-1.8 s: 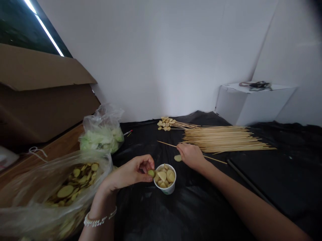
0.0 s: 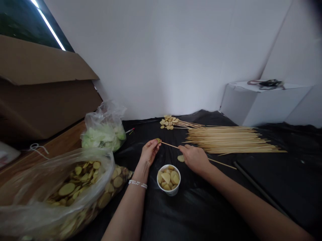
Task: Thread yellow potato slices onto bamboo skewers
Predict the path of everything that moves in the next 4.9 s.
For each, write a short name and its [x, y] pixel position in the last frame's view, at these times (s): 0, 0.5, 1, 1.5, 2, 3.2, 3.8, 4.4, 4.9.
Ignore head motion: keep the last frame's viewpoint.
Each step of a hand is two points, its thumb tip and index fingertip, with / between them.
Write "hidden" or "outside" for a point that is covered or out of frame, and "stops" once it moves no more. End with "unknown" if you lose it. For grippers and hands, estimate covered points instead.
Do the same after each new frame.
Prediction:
bamboo skewer: [197, 155] [197, 154] [197, 155] [197, 156] [197, 158] [198, 157] [202, 155] [204, 154] [204, 157]
small greenish-yellow potato slice: [158, 141] [158, 140] [158, 141] [158, 141] [159, 142] [162, 142] [164, 142] stops
left hand: [158, 141]/[157, 140] [157, 141]/[156, 140] [157, 141]/[157, 140] [157, 141]/[157, 141] [158, 143]/[158, 141] [162, 143]/[161, 142] [164, 143]/[163, 142] [165, 143]/[164, 142] [166, 143]/[166, 142]

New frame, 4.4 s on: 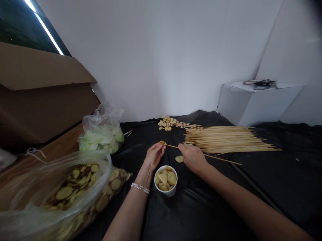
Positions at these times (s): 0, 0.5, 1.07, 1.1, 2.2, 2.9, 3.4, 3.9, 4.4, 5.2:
bamboo skewer: [201, 154] [201, 158] [201, 161] [201, 159] [200, 160] [191, 163] [195, 159] [191, 161] [193, 158] [192, 161]
left hand: [163, 144]/[162, 143] [163, 144]/[163, 143] [164, 145]/[164, 144] [164, 145]/[164, 144] [164, 144]/[165, 142] [159, 142]/[160, 141] [160, 142]/[162, 142] [157, 140]/[162, 140] [158, 143]/[159, 141] [160, 143]/[162, 142]
right hand: [182, 152]/[180, 152] [182, 152]/[180, 153] [181, 152]/[180, 154] [181, 151]/[180, 153] [179, 151]/[179, 152] [178, 154]/[176, 160] [181, 153]/[178, 156] stops

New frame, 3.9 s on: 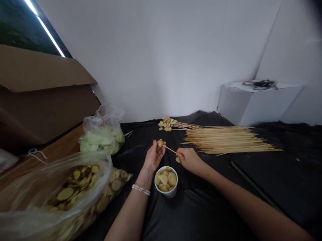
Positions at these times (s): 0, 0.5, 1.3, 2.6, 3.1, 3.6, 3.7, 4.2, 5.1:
bamboo skewer: [191, 161] [193, 159] [192, 161] [188, 160] [189, 157] [189, 157] [189, 157] [189, 157] [190, 154]
small greenish-yellow potato slice: [160, 143] [160, 143] [161, 144] [169, 147] [171, 146] [170, 147] [171, 147] [171, 147] [172, 143]
half-oval yellow potato slice: hidden hidden hidden hidden hidden hidden hidden [168, 195] [171, 209]
left hand: [157, 141]/[162, 141] [158, 143]/[159, 142] [160, 144]/[162, 142] [168, 145]/[170, 145] [164, 149]/[164, 153] [172, 185]/[173, 174] [173, 186]/[175, 175] [172, 183]/[174, 177] [167, 156]/[165, 151]
right hand: [178, 154]/[177, 159] [178, 155]/[178, 157] [179, 156]/[178, 158] [177, 153]/[176, 157] [179, 151]/[180, 155] [179, 152]/[181, 156] [179, 152]/[181, 156] [179, 152]/[181, 155] [181, 149]/[181, 151]

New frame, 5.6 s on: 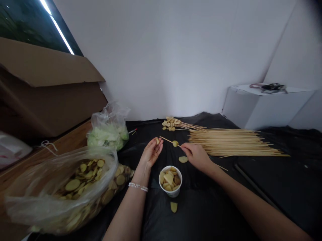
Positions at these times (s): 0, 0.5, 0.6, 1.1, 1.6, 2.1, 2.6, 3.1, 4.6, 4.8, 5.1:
bamboo skewer: [193, 153] [193, 155] [194, 155] [193, 155] [193, 156] [194, 156] [194, 158] [194, 159] [190, 162] [189, 164] [194, 161]
small greenish-yellow potato slice: [175, 143] [173, 146] [174, 146] [173, 147] [174, 147] [173, 149] [173, 150] [173, 150] [173, 153] [172, 154] [173, 151]
right hand: [183, 149]/[180, 150] [182, 150]/[180, 151] [182, 151]/[180, 152] [182, 151]/[179, 153] [182, 151]/[180, 154] [182, 152]/[180, 155] [182, 153]/[181, 157] [181, 154]/[181, 157] [180, 157]/[180, 162] [179, 157]/[179, 163] [180, 156]/[180, 160]

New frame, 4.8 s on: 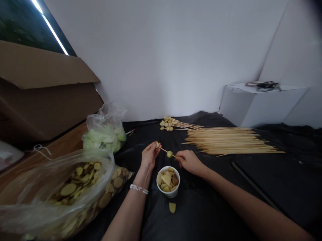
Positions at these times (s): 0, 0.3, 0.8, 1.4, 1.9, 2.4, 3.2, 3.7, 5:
left hand: [157, 143]/[157, 143] [157, 143]/[157, 143] [153, 143]/[156, 142] [153, 142]/[155, 142] [154, 142]/[156, 142] [155, 142]/[158, 141] [157, 143]/[159, 142] [147, 141]/[156, 140] [143, 140]/[155, 142]

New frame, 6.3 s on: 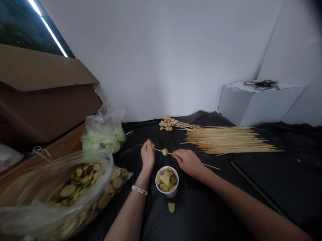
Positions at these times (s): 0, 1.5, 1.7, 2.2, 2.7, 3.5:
bamboo skewer: [185, 159] [185, 159] [185, 158] [185, 161] [185, 161] [198, 148]
small greenish-yellow potato slice: [165, 152] [168, 148] [167, 149] [167, 151] [166, 152] [180, 136]
round yellow potato slice: [151, 147] [160, 144] [161, 145] [161, 147] [161, 148] [175, 131]
left hand: [149, 140]/[153, 146] [158, 140]/[161, 139] [160, 141]/[162, 141] [160, 141]/[164, 141] [158, 142]/[162, 144] [171, 146]/[172, 145]
right hand: [174, 156]/[173, 159] [176, 154]/[174, 157] [176, 154]/[175, 158] [176, 155]/[175, 162] [174, 157]/[173, 162] [186, 143]/[184, 146]

